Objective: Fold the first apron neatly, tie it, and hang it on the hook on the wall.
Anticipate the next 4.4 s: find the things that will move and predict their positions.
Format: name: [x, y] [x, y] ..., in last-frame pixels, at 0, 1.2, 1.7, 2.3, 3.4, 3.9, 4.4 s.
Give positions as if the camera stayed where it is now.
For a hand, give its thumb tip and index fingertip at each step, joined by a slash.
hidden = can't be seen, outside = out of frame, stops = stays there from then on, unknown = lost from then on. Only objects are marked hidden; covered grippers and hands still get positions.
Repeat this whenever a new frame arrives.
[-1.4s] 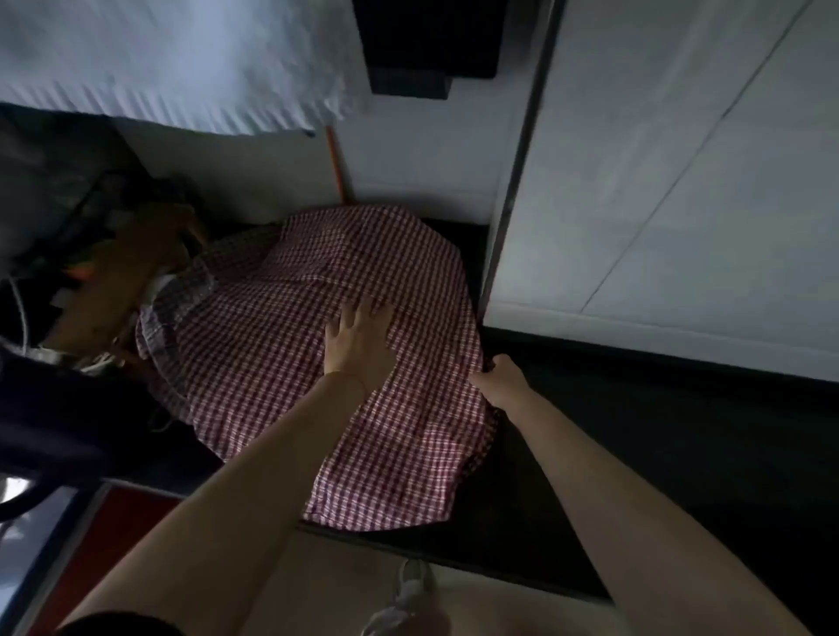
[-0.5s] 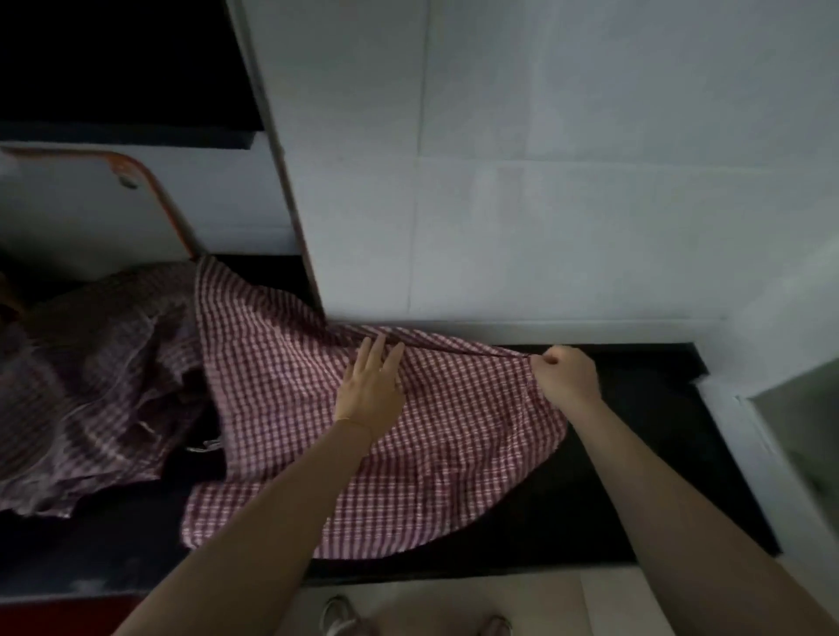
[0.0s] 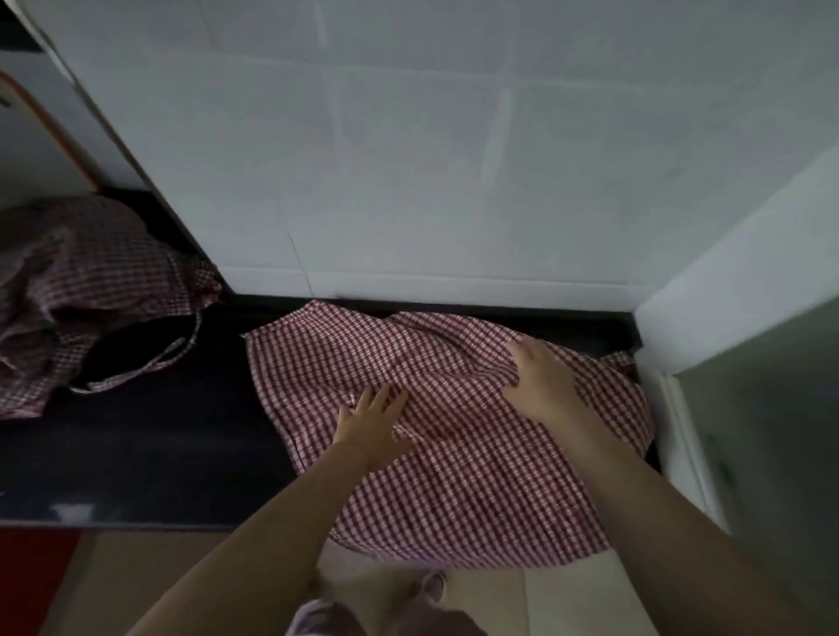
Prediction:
red checkered apron: [452, 433] [455, 440] [467, 461] [423, 369] [437, 389] [414, 420] [438, 407]
left hand: [414, 438]/[403, 389] [385, 358]/[384, 361] [378, 385]/[356, 401] [338, 406]/[326, 394] [374, 377]/[371, 379] [388, 414]/[391, 365] [395, 391]/[387, 353]
right hand: [502, 386]/[508, 345] [506, 320]/[523, 321] [549, 347]/[547, 348] [525, 399]/[536, 389] [590, 354]/[607, 333] [439, 383]/[428, 373] [526, 382]/[534, 366]

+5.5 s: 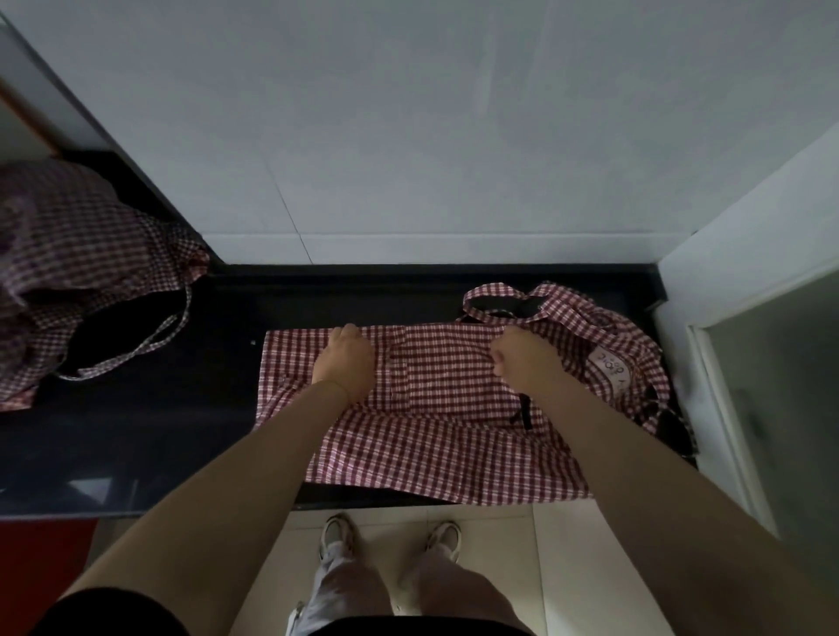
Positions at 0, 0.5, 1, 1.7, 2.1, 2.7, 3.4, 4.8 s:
red checkered apron: [439, 407] [468, 392] [458, 397] [483, 262] [478, 378] [428, 364] [388, 401] [390, 410]
left hand: [361, 359]/[365, 355] [421, 337]/[415, 337] [398, 346]/[386, 354] [355, 142]/[338, 155] [302, 160]/[274, 173] [309, 383]/[300, 363] [353, 392]/[310, 377] [461, 442]/[426, 356]
right hand: [497, 357]/[500, 365] [527, 331]/[530, 334] [488, 340]/[494, 345] [654, 185]/[637, 181] [650, 270]/[678, 226] [499, 433]/[517, 400] [486, 348]/[488, 341] [604, 386]/[618, 350]

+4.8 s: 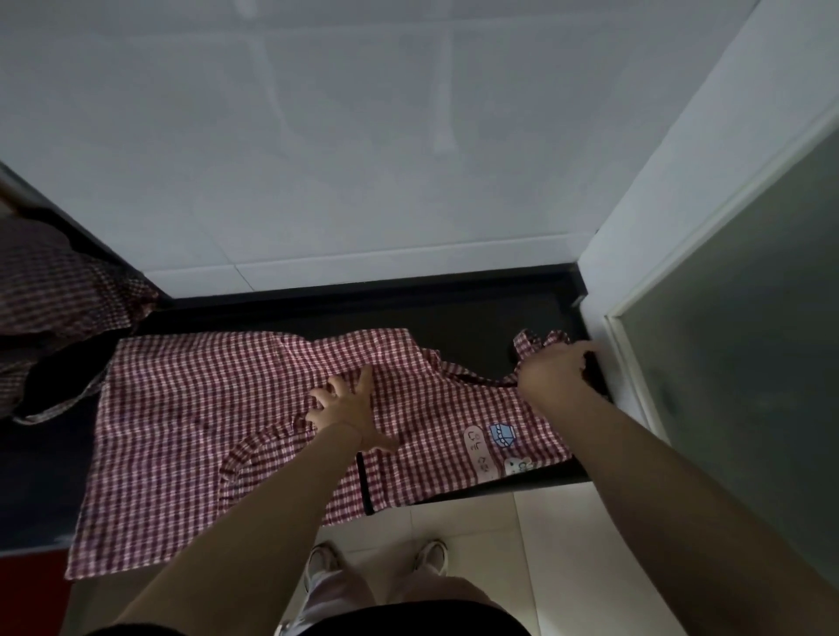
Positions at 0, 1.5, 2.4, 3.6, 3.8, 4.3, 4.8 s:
red checkered apron: [328, 420] [340, 408] [333, 394] [328, 424] [332, 426] [324, 426] [330, 434]
left hand: [399, 444]/[364, 366] [308, 366]/[309, 339] [274, 322]/[286, 285] [376, 413]/[340, 344] [400, 423]/[357, 354] [394, 429]/[363, 355] [387, 406]/[361, 370]
right hand: [528, 377]/[541, 343] [361, 345]/[360, 326] [366, 313]/[360, 282] [435, 406]/[449, 384] [452, 428]/[455, 408] [520, 307]/[527, 270] [403, 353]/[413, 353]

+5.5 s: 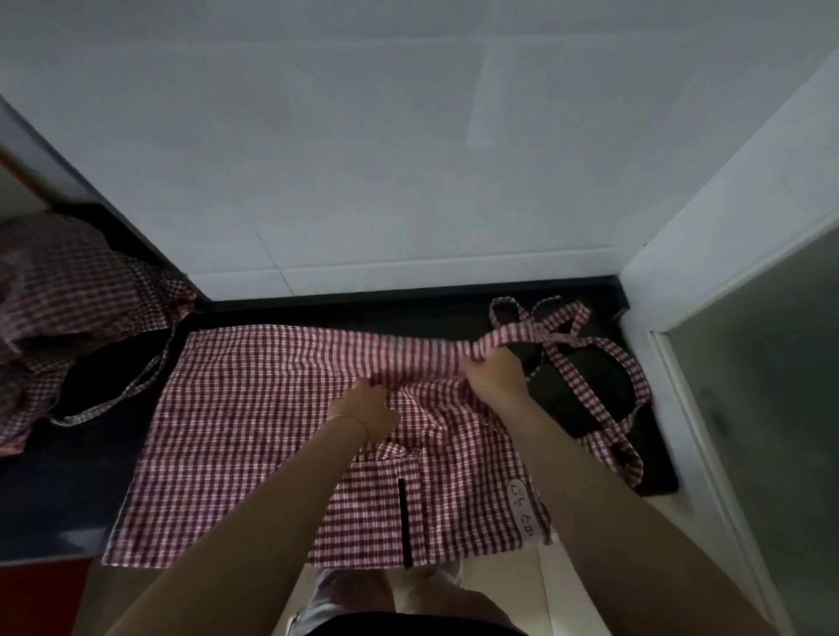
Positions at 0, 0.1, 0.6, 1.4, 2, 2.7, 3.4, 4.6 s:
red checkered apron: [374, 446] [381, 444] [372, 438] [368, 439] [375, 425] [378, 431] [373, 433] [357, 438]
left hand: [395, 409]/[384, 394] [399, 401]/[384, 401] [369, 344]/[367, 340] [384, 344]/[375, 346] [372, 350]/[367, 330] [338, 347]/[329, 341] [292, 332]/[294, 336] [263, 340]/[251, 340]
right hand: [463, 361]/[469, 376] [493, 425]/[500, 430] [422, 351]/[426, 344] [436, 350]/[449, 360] [446, 321]/[441, 305] [426, 345]/[435, 343] [341, 346]/[351, 348] [354, 353]/[359, 326]

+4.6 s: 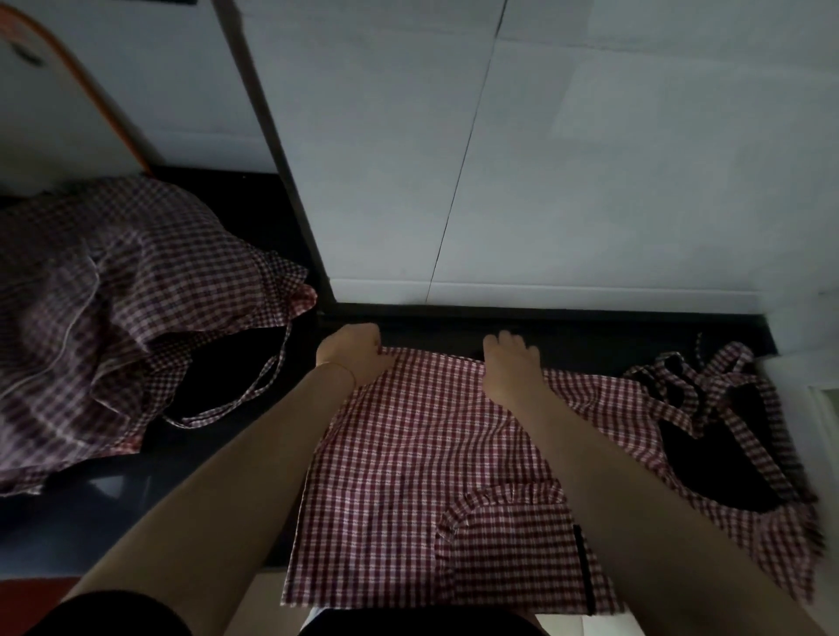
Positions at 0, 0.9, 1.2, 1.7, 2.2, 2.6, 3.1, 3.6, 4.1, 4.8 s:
red checkered apron: [498, 472] [492, 478] [497, 475] [500, 466] [494, 472] [493, 473] [487, 469] [508, 463] [724, 335] outside
left hand: [395, 354]/[377, 350] [395, 356]/[395, 353] [420, 352]/[416, 361] [464, 360]/[462, 364] [471, 359]/[458, 359] [479, 365]/[469, 360] [453, 356]/[452, 346] [467, 353]/[451, 357] [541, 232]/[516, 226] [790, 132]/[750, 111]
right hand: [484, 373]/[485, 342] [444, 360]/[446, 364] [497, 364]/[497, 369] [546, 364]/[538, 355] [535, 376]/[530, 367] [535, 367]/[543, 372] [583, 382]/[600, 387] [640, 361]/[640, 374] outside outside

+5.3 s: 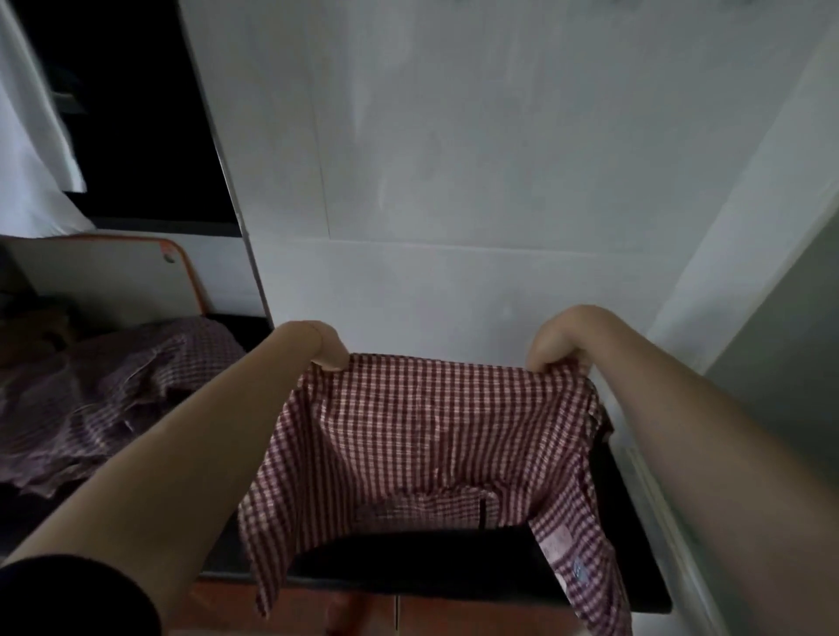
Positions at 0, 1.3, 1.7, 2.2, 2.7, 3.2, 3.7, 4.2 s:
red checkered apron: [433, 446] [392, 484] [391, 493] [397, 490] [394, 497] [404, 498] [401, 498] [393, 502]
left hand: [336, 352]/[323, 345] [354, 461]/[359, 424] [352, 455]/[356, 418] [462, 476]/[448, 432] [467, 462]/[436, 437] [474, 478]/[430, 432] [467, 480]/[438, 427] [463, 478]/[436, 425]
right hand: [536, 383]/[549, 390] [407, 481]/[419, 425] [423, 442]/[431, 428] [503, 460]/[522, 458] [516, 440]/[517, 439] [592, 398]/[603, 379] [537, 448]/[537, 448] [485, 427]/[490, 415]

